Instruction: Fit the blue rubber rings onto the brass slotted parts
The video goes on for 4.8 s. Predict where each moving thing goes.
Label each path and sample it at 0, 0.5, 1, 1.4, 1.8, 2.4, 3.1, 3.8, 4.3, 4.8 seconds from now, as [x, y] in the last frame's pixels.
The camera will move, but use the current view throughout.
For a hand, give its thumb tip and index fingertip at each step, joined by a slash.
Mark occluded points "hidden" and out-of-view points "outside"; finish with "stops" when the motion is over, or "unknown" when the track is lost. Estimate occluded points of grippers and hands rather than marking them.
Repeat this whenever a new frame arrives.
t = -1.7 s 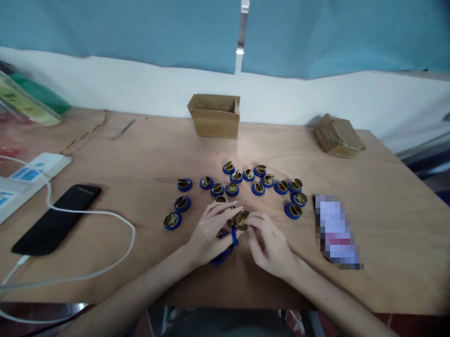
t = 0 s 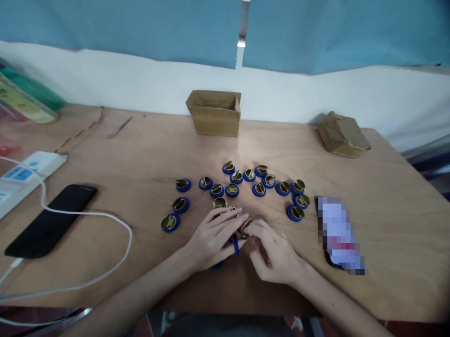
brass slotted part: [245, 227] [243, 227] [242, 225] [239, 231] [238, 234] [239, 241] [240, 239] [242, 234] [231, 215] [221, 204]
blue rubber ring: [236, 244] [237, 244] [236, 244] [236, 250] [236, 253] [236, 259] [237, 258] [236, 257] [228, 232] [219, 218]
left hand: [243, 236]/[251, 217] [241, 233]/[250, 216] [242, 233]/[250, 215] [243, 239]/[248, 220] [243, 242]/[247, 224] [244, 245]/[248, 232] [245, 245]/[250, 230] [241, 243]/[246, 227] [231, 220]/[235, 207] [220, 209]/[227, 197]
right hand: [256, 244]/[243, 235] [250, 237]/[243, 233] [254, 235]/[241, 233] [250, 237]/[241, 236] [250, 239]/[244, 238] [249, 245]/[248, 239] [247, 241]/[254, 242] [254, 228]/[265, 232] [251, 218]/[244, 216] [247, 230]/[243, 235]

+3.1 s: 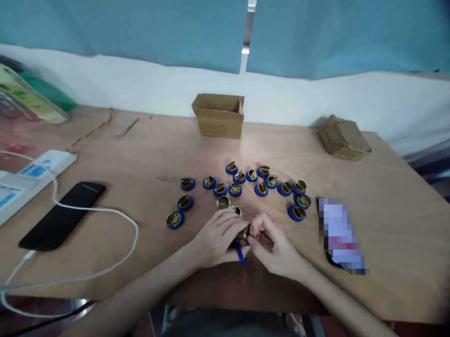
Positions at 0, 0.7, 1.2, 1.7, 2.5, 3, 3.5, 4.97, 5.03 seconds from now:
brass slotted part: [243, 236] [245, 232] [235, 212] [225, 202] [233, 210] [212, 198] [210, 201] stops
blue rubber ring: [240, 254] [239, 253] [232, 229] [223, 215] [231, 226] [221, 206] stops
left hand: [248, 242]/[253, 227] [244, 240]/[249, 224] [234, 218]/[239, 205] [223, 207]/[231, 195] [231, 217]/[236, 206] [215, 202]/[217, 192] [213, 203]/[213, 195] stops
right hand: [250, 238]/[256, 239] [257, 225]/[268, 229] [254, 216]/[247, 214] [249, 228]/[246, 233] [255, 226]/[253, 228] [259, 220]/[261, 225] stops

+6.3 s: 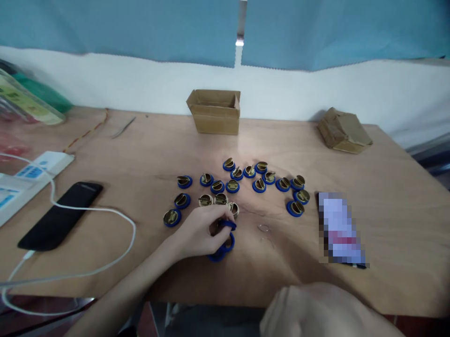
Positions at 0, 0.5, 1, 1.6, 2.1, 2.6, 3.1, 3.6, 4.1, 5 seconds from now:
blue rubber ring: [227, 227] [229, 240] [226, 245] stops
brass slotted part: [296, 207] [294, 206] [293, 206] [243, 213] [232, 209] [235, 216] [240, 222] [240, 226] [242, 229] [247, 222]
blue rubber ring: [295, 210] [292, 209] [290, 208] [241, 212] [232, 206] [234, 210] [239, 214] [241, 219] [245, 224] [246, 221]
left hand: [227, 226]/[232, 226] [231, 239]/[234, 241] [222, 236]/[231, 241] [237, 215]/[241, 203] [237, 220]/[238, 206] [239, 227]/[241, 207] [242, 234]/[245, 207] [241, 235]/[247, 211] [241, 239]/[251, 217] [243, 231]/[255, 214]

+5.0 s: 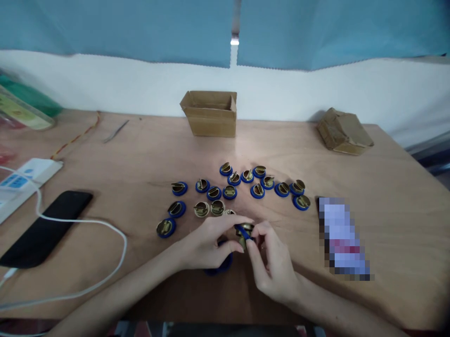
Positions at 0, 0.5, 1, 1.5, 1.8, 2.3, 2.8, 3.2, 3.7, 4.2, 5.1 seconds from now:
brass slotted part: [244, 233] [245, 226] [246, 227] [249, 221] [248, 226] [242, 231] [243, 237] [243, 233] [230, 220] [233, 223] [241, 231]
blue rubber ring: [243, 232] [244, 231] [237, 231] [239, 235] [241, 240] [240, 246] [241, 251] [239, 252] [235, 236] [239, 237] [242, 247]
left hand: [240, 243]/[253, 224] [236, 231]/[248, 215] [233, 225]/[239, 225] [235, 226]/[238, 224] [241, 234]/[247, 216] [245, 241]/[253, 222] [247, 247]/[255, 227] [243, 246]/[249, 225] [233, 228]/[239, 210] [233, 228]/[242, 216] [242, 239]/[250, 232]
right hand: [252, 240]/[251, 242] [254, 226]/[251, 218] [249, 224]/[253, 232] [254, 223]/[264, 228] [247, 234]/[262, 236] [247, 234]/[254, 242] [248, 234]/[258, 251] [245, 238]/[261, 254] [258, 215]/[264, 229] [263, 236]/[270, 242] [253, 227]/[272, 244]

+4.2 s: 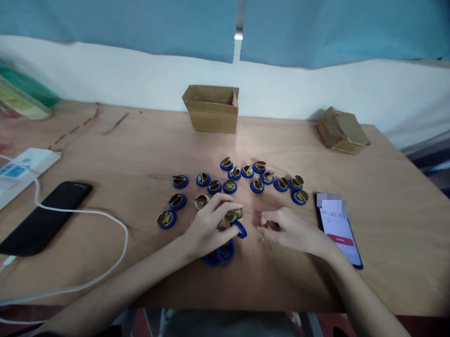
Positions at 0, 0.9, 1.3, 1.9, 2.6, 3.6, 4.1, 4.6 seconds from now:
blue rubber ring: [225, 250] [225, 250] [225, 250] [225, 253] [221, 251] [215, 255] [215, 254] [209, 254]
brass slotted part: [233, 215] [241, 223] [239, 219] stops
blue rubber ring: [240, 228] [242, 239] [239, 236] [230, 248] [224, 244] [215, 250] [216, 250] [209, 250]
blue rubber ring: [224, 254] [224, 254] [224, 254] [222, 256] [219, 254] [214, 259] [214, 258] [209, 258]
left hand: [233, 220]/[243, 208] [242, 231]/[250, 225] [239, 227]/[247, 229] [226, 239]/[228, 244] [225, 238]/[230, 241] [210, 243]/[220, 247] [211, 244]/[221, 247] [204, 244]/[212, 246]
right hand: [262, 228]/[269, 234] [253, 219]/[271, 236] [252, 215]/[270, 233] [256, 207]/[275, 227] [252, 211]/[273, 229] [251, 213]/[272, 230] stops

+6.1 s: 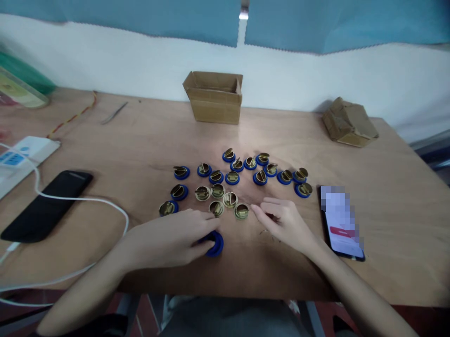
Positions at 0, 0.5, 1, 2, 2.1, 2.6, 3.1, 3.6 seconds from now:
left hand: [212, 238]/[211, 243] [221, 250]/[216, 234] [206, 247]/[211, 250] [208, 250]/[208, 241] [205, 250]/[210, 240] [212, 253]/[218, 236] [211, 246]/[213, 237] [210, 240]/[215, 238]

